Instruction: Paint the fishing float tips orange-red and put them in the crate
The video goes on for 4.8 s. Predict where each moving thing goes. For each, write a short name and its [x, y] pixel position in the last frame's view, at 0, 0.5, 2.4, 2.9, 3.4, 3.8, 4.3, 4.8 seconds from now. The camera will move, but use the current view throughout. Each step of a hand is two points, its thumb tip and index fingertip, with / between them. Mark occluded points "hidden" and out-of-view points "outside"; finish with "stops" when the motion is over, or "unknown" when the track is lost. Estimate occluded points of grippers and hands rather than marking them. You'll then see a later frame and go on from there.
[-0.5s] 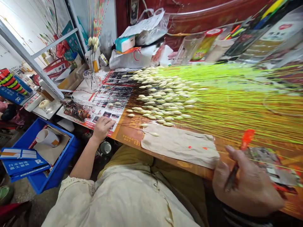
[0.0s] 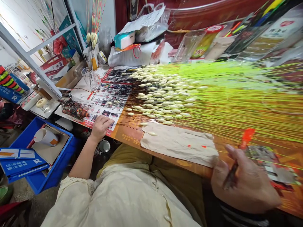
paintbrush with orange-red tip: [239, 158] [240, 159] hidden hidden outside outside outside outside
fishing float with cream body and thin yellow tip: [152, 134] [151, 133] [196, 134] [200, 133] [199, 132] stops
left hand: [109, 123]/[115, 121] [106, 122]/[112, 120] [196, 139]/[212, 135] [198, 138]/[216, 136] [198, 138]/[216, 136] [198, 138]/[215, 136] stops

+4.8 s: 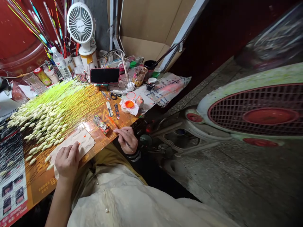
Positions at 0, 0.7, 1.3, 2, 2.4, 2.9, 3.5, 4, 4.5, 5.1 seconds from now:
paintbrush with orange-red tip: [117, 130] [110, 140] [109, 139] [109, 139] [110, 139] [106, 143] [103, 143] stops
right hand: [119, 135]/[117, 130] [113, 145]/[109, 141] [112, 144]/[107, 139] [112, 144]/[107, 140] [112, 143]/[109, 139] [110, 149]/[104, 146] [107, 151]/[101, 146] [107, 152]/[101, 146] [107, 151]/[102, 146] [108, 149]/[103, 144]

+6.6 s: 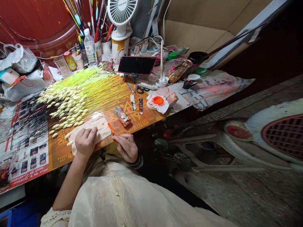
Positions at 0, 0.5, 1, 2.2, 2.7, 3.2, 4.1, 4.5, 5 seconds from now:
paintbrush with orange-red tip: [115, 135] [115, 136] [109, 138] [110, 141] [104, 143] [105, 142] [104, 142] [105, 142] [98, 145]
fishing float with cream body and thin yellow tip: [89, 131] [89, 131] [88, 132] [79, 136] [75, 139] stops
left hand: [96, 133]/[98, 128] [97, 133]/[98, 128] [97, 134]/[98, 129] [89, 137]/[89, 133] [86, 140]/[86, 135] [88, 139]/[88, 134] stops
right hand: [119, 144]/[116, 136] [119, 145]/[116, 139] [114, 147]/[109, 140] [116, 149]/[110, 144] [110, 151]/[104, 146] [110, 151]/[104, 144] [109, 151]/[103, 145] [110, 151]/[105, 144] [105, 155]/[98, 148]

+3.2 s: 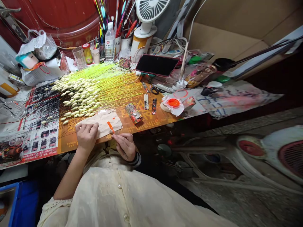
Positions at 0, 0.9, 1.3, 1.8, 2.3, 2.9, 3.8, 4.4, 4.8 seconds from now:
paintbrush with orange-red tip: [114, 134] [113, 133] [115, 133] [108, 136] [107, 135] [108, 135] [103, 137] stops
fishing float with cream body and thin yellow tip: [87, 127] [87, 126] [87, 126] [86, 128] [86, 128] [86, 127] [81, 130] stops
left hand: [98, 128]/[99, 124] [98, 128]/[99, 124] [98, 128]/[99, 124] [97, 128]/[99, 125] [98, 128]/[98, 125] [97, 128]/[98, 124] [92, 131]/[93, 127] stops
right hand: [117, 143]/[114, 135] [117, 143]/[113, 135] [118, 143]/[115, 135] [113, 146]/[108, 138] [112, 145]/[107, 137] [111, 146]/[106, 136] [105, 149]/[100, 140] stops

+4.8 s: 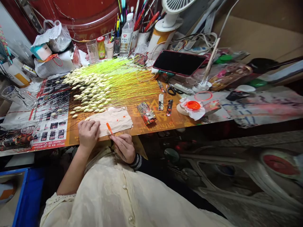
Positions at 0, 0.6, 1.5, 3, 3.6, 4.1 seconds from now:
paintbrush with orange-red tip: [113, 134] [106, 135] [107, 135] [102, 137] stops
left hand: [99, 126]/[100, 122] [97, 127]/[98, 123] [97, 127]/[98, 123] [93, 129]/[95, 122] stops
right hand: [113, 146]/[109, 136] [108, 146]/[103, 138] [111, 144]/[107, 137] [106, 145]/[100, 139] stops

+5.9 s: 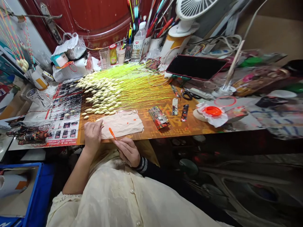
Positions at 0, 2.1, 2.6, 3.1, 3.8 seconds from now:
paintbrush with orange-red tip: [115, 139] hidden hidden [120, 146] [139, 130]
fishing float with cream body and thin yellow tip: [93, 125] hidden outside outside hidden

